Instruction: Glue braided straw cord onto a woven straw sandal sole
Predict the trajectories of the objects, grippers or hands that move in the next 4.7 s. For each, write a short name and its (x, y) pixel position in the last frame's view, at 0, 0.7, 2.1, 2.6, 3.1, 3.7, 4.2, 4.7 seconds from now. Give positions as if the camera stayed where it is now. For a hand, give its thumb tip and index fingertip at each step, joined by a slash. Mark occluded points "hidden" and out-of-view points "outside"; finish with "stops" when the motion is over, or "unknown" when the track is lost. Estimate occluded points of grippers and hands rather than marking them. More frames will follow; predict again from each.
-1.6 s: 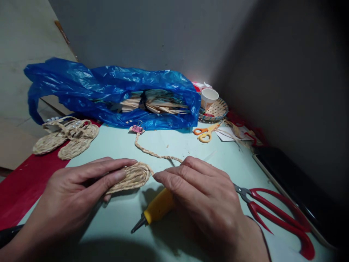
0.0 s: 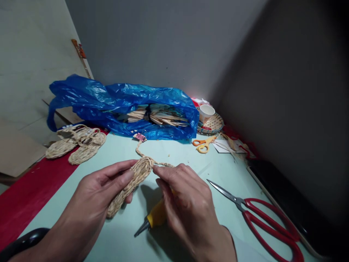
woven straw sandal sole: (130, 186) (133, 183) (206, 147) (194, 153) (188, 151) (183, 152) (182, 152) (181, 150)
braided straw cord: (157, 164) (137, 151) (182, 158) (165, 153) (204, 155) (198, 164) (195, 162) (204, 159)
left hand: (145, 172)/(139, 164) (141, 168)/(136, 164) (189, 132)/(178, 127) (169, 122)/(150, 147) (182, 137)/(178, 143) (179, 144)/(171, 146) (181, 142)/(178, 143) (187, 141)/(188, 140)
right hand: (163, 183)/(151, 172) (161, 179)/(145, 169) (205, 140)/(205, 132) (195, 150)/(193, 137) (192, 153)/(188, 139) (189, 162)/(185, 146) (189, 160)/(183, 149) (193, 155)/(192, 143)

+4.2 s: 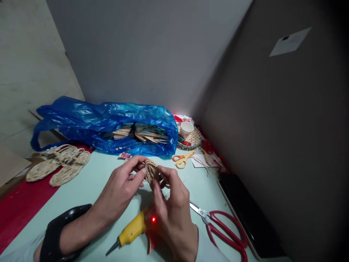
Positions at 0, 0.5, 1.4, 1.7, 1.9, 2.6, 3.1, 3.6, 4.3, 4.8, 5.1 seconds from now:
woven straw sandal sole: (152, 175) (149, 174) (145, 190) (148, 186) (147, 185) (141, 183) (151, 183) (150, 185) (148, 178) (156, 203) (161, 207)
braided straw cord: (162, 183) (166, 182) (124, 168) (124, 169) (123, 168) (167, 188) (173, 194) (130, 167) (166, 173) (171, 189) (128, 164)
left hand: (150, 166)/(152, 164) (155, 166)/(159, 163) (156, 183)/(152, 200) (158, 182)/(161, 194) (158, 182)/(155, 200) (154, 173)/(150, 183) (160, 182)/(161, 188) (150, 185)/(162, 190) (131, 181)/(154, 166) (134, 204)/(157, 192) (140, 198)/(165, 199)
right hand: (158, 181)/(152, 172) (158, 178)/(158, 169) (160, 181)/(147, 181) (159, 179)/(155, 152) (159, 185)/(151, 158) (198, 155)/(194, 173) (161, 175)/(155, 174) (159, 182)/(155, 189) (191, 164)/(183, 173) (176, 184)/(170, 187) (155, 227)/(152, 195)

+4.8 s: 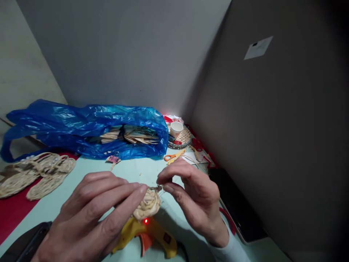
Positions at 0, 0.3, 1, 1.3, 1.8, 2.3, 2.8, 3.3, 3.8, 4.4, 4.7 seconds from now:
woven straw sandal sole: (146, 204) (149, 206) (125, 200) (139, 190) (138, 188) (131, 190) (134, 208) (135, 211) (138, 206) (134, 205) (114, 209)
braided straw cord: (159, 188) (113, 167) (111, 171) (159, 205) (155, 202) (147, 179) (160, 186) (159, 187) (158, 181) (156, 175) (143, 176)
left hand: (124, 208)/(145, 192) (129, 201)/(154, 198) (139, 189)/(142, 189) (145, 181)/(147, 171) (143, 178)/(149, 171) (144, 179)/(142, 180) (143, 171)/(137, 173) (141, 177)/(137, 182) (142, 170)/(142, 169) (134, 171)/(131, 170) (115, 177)/(114, 173)
right hand: (164, 182)/(158, 185) (142, 226)/(139, 195) (150, 199)/(133, 196) (153, 179)/(137, 177) (149, 177)/(149, 180) (145, 181)/(145, 189) (141, 179)/(143, 185) (138, 181)/(138, 188) (142, 178)/(145, 183) (170, 159)/(166, 171) (162, 165)/(164, 183)

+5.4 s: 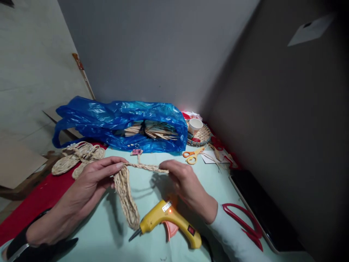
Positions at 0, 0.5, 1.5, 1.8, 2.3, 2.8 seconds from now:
woven straw sandal sole: (145, 198) (146, 199) (141, 184) (142, 187) (141, 183) (145, 213)
braided straw cord: (158, 170) (173, 175) (165, 174) (165, 176) (170, 178) (172, 182)
right hand: (165, 170)/(157, 174) (176, 169)/(170, 164) (174, 174)/(175, 188) (171, 174)/(168, 182) (185, 169)/(189, 185) (190, 211)/(188, 207)

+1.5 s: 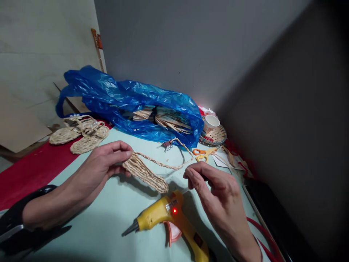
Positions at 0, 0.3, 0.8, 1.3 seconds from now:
woven straw sandal sole: (145, 173) (146, 176) (145, 172) (145, 207)
braided straw cord: (174, 167) (174, 169) (178, 173) (183, 178)
left hand: (138, 153)/(134, 152) (138, 155)/(133, 154) (138, 151)/(133, 152) (148, 169)/(145, 165)
right hand: (188, 169)/(187, 186) (184, 168)/(179, 176) (204, 166)/(206, 185) (198, 215)/(194, 210)

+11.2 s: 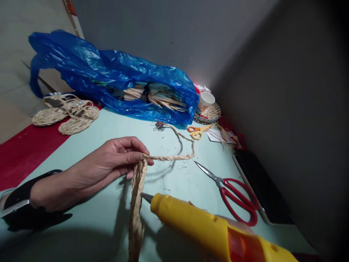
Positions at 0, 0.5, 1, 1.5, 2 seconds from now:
woven straw sandal sole: (136, 210) (136, 209) (139, 185) (125, 165) (137, 187)
braided straw cord: (183, 157) (183, 158) (181, 151) (171, 147) (154, 153)
yellow hot glue gun: hidden hidden (212, 180) (195, 172) hidden
left hand: (158, 156)/(147, 155) (158, 155)/(148, 155) (148, 144)/(141, 142) (129, 132)/(130, 127) (141, 146)/(141, 141)

